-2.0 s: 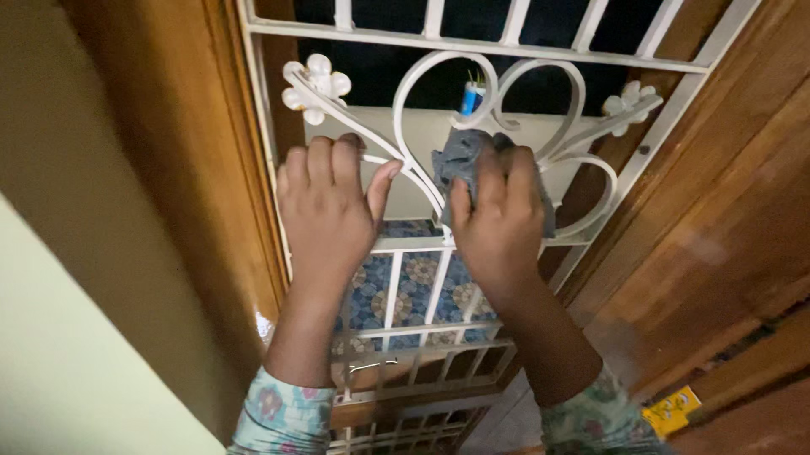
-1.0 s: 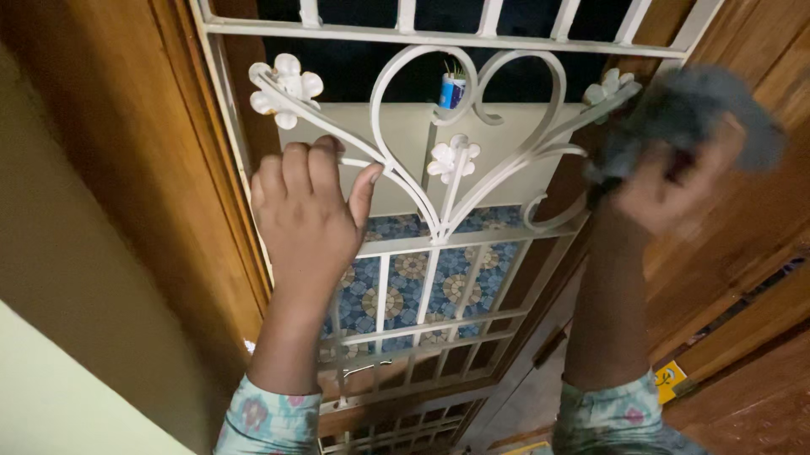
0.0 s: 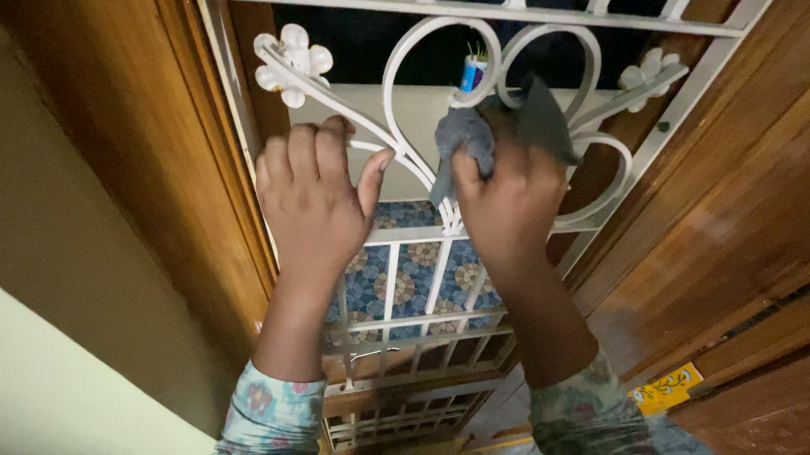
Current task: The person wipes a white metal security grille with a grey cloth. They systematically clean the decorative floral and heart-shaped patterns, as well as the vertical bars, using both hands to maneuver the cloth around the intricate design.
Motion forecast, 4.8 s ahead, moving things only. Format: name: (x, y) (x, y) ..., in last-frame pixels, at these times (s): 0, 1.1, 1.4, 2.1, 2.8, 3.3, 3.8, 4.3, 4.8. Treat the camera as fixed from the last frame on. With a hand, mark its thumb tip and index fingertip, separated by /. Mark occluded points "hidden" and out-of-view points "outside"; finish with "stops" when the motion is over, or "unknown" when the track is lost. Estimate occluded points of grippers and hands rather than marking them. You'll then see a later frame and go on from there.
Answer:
grey cloth: (500, 136) (585, 259) (668, 269) (488, 308) (479, 304) (585, 326) (520, 297) (328, 95) (287, 195)
left hand: (391, 153)/(336, 121) (385, 155)/(334, 124) (385, 155)/(333, 122) (466, 313)/(449, 276) (387, 286)/(375, 277) (326, 316)/(319, 334) (311, 329)/(324, 301) (256, 255)/(239, 217) (252, 284)/(191, 302)
right hand: (477, 142)/(492, 114) (642, 241)/(628, 240) (695, 242)/(673, 229) (513, 280)/(492, 274) (524, 279)/(508, 269) (591, 291)/(576, 264) (549, 299)/(548, 258) (287, 181)/(319, 51) (286, 224)/(285, 199)

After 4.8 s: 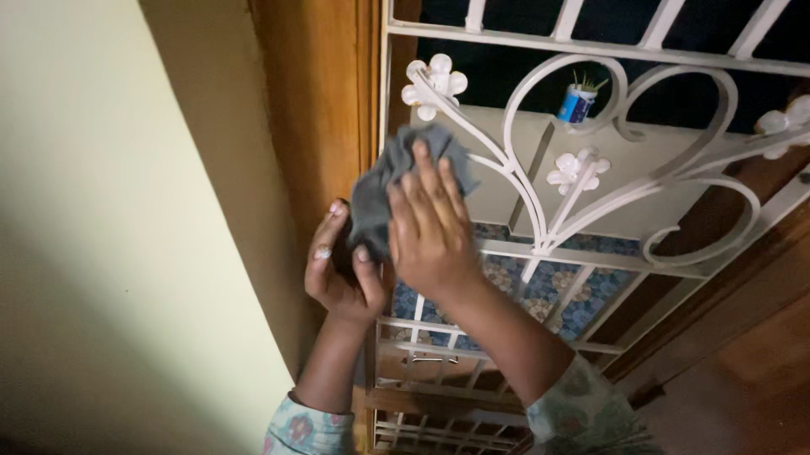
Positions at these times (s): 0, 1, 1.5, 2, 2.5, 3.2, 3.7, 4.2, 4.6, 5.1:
grey cloth: (399, 183) (643, 322) (551, 209) (525, 208) (537, 210) (569, 239) (508, 266) (808, 143) (783, 139) (753, 148)
left hand: (360, 249)/(320, 248) (384, 239)/(382, 235) (475, 217)/(454, 190) (474, 220)/(464, 205) (479, 222)/(466, 217) (483, 228)/(461, 216) (483, 231)/(458, 216) (484, 228)/(457, 218) (484, 230)/(461, 210) (485, 226)/(459, 209)
right hand: (394, 207)/(396, 187) (615, 318)/(616, 306) (561, 198)/(575, 178) (559, 169)/(565, 144) (558, 170)/(558, 157) (590, 224)/(608, 208) (531, 283)/(529, 261) outside (753, 161)/outside (714, 160)/(770, 103)

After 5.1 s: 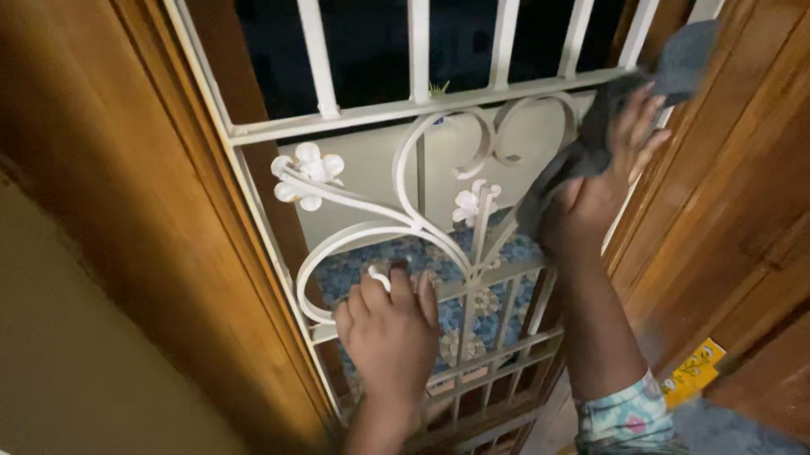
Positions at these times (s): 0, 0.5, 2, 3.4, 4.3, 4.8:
grey cloth: (607, 133) (506, 263) (678, 114) (554, 309) (535, 298) (523, 290)
right hand: (584, 149)/(605, 95) (484, 284)/(474, 260) (680, 125)/(717, 74) (546, 328)/(553, 299) (550, 283)/(552, 261) (525, 290)/(531, 269)

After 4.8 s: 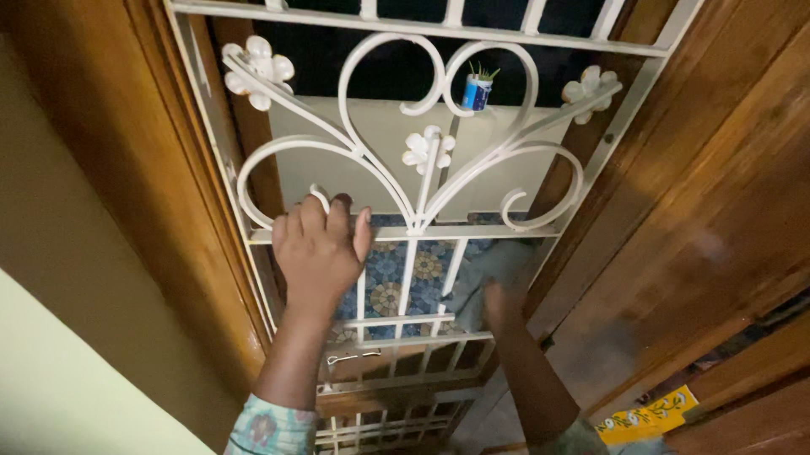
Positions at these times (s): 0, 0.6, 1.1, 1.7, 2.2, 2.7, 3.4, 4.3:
grey cloth: (491, 278) (496, 314) (411, 234) (437, 281) (567, 205) (358, 23) (418, 223) (263, 14)
left hand: (364, 210)/(342, 200) (364, 211)/(336, 192) (363, 218)/(333, 205) (360, 217)/(332, 212) (360, 221)/(331, 215) (361, 227)/(332, 207) (355, 241)/(334, 215) (354, 256)/(328, 234)
right hand: (493, 279)/(504, 260) (521, 293)/(521, 281) (430, 236)/(429, 219) (432, 260)/(437, 250) (560, 231)/(601, 211) (337, 71)/outside (427, 268)/(407, 230) (234, 52)/outside

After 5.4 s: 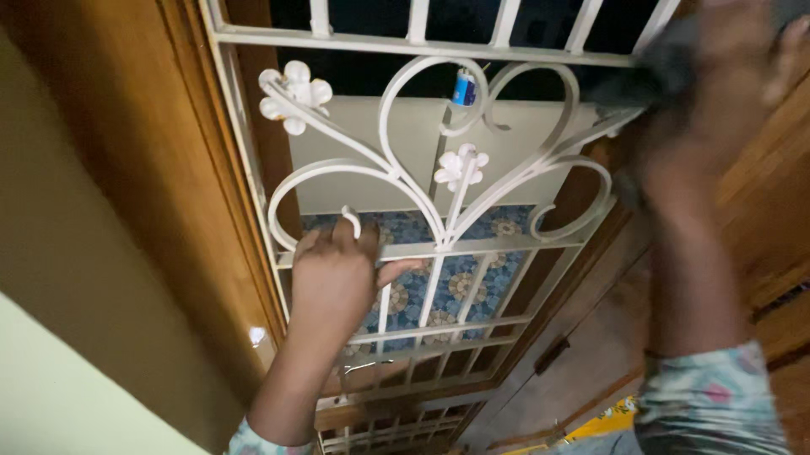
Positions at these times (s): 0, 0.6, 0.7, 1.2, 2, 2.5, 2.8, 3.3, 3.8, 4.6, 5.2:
grey cloth: (658, 88) (618, 215) (590, 227) (530, 321) (546, 145) (481, 241) (435, 309) (464, 341) (458, 336) (461, 342) (418, 395)
left hand: (416, 267)/(363, 243) (413, 266)/(361, 230) (413, 266)/(361, 230) (416, 263)/(367, 228) (402, 266)/(367, 230) (407, 264)/(368, 236) (410, 263)/(368, 248) (421, 323)/(401, 321) (402, 313)/(410, 312) (429, 347)/(423, 329) (397, 343)/(406, 329)
right hand: (696, 79)/(722, 11) (578, 243)/(589, 215) (563, 260)/(574, 234) (530, 340)/(535, 315) (543, 171)/(584, 127) (463, 277)/(459, 260) (456, 328)/(444, 308) (498, 347)/(482, 330) (489, 341)/(475, 325) (499, 331)/(478, 324) (484, 337)/(475, 321)

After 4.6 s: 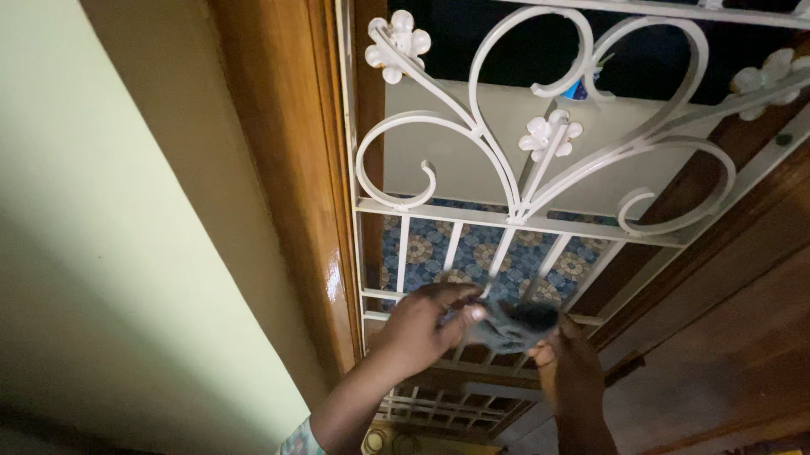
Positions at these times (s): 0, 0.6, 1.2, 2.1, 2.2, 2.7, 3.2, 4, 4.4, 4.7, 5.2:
grey cloth: (509, 324) (453, 358) (458, 388) (529, 274) (558, 235) (631, 22) (592, 84) (556, 147) (545, 160) (551, 161) (590, 125)
left hand: (474, 318)/(472, 300) (443, 304)/(455, 294) (485, 349)/(495, 321) (434, 248)/(439, 245) (460, 216)/(464, 201) (568, 94)/(539, 8) (536, 147)/(506, 103) (505, 219)/(523, 180) (501, 211)/(509, 184) (500, 210)/(518, 168) (520, 158)/(490, 82)
right hand: (553, 323)/(532, 313) (535, 325)/(529, 308) (483, 364)/(476, 350) (616, 284)/(631, 267) (612, 235)/(649, 210) (596, 87)/outside (562, 126)/(664, 59) (568, 199)/(570, 162) (565, 205)/(575, 179) (569, 192)/(575, 176) (635, 139)/(704, 102)

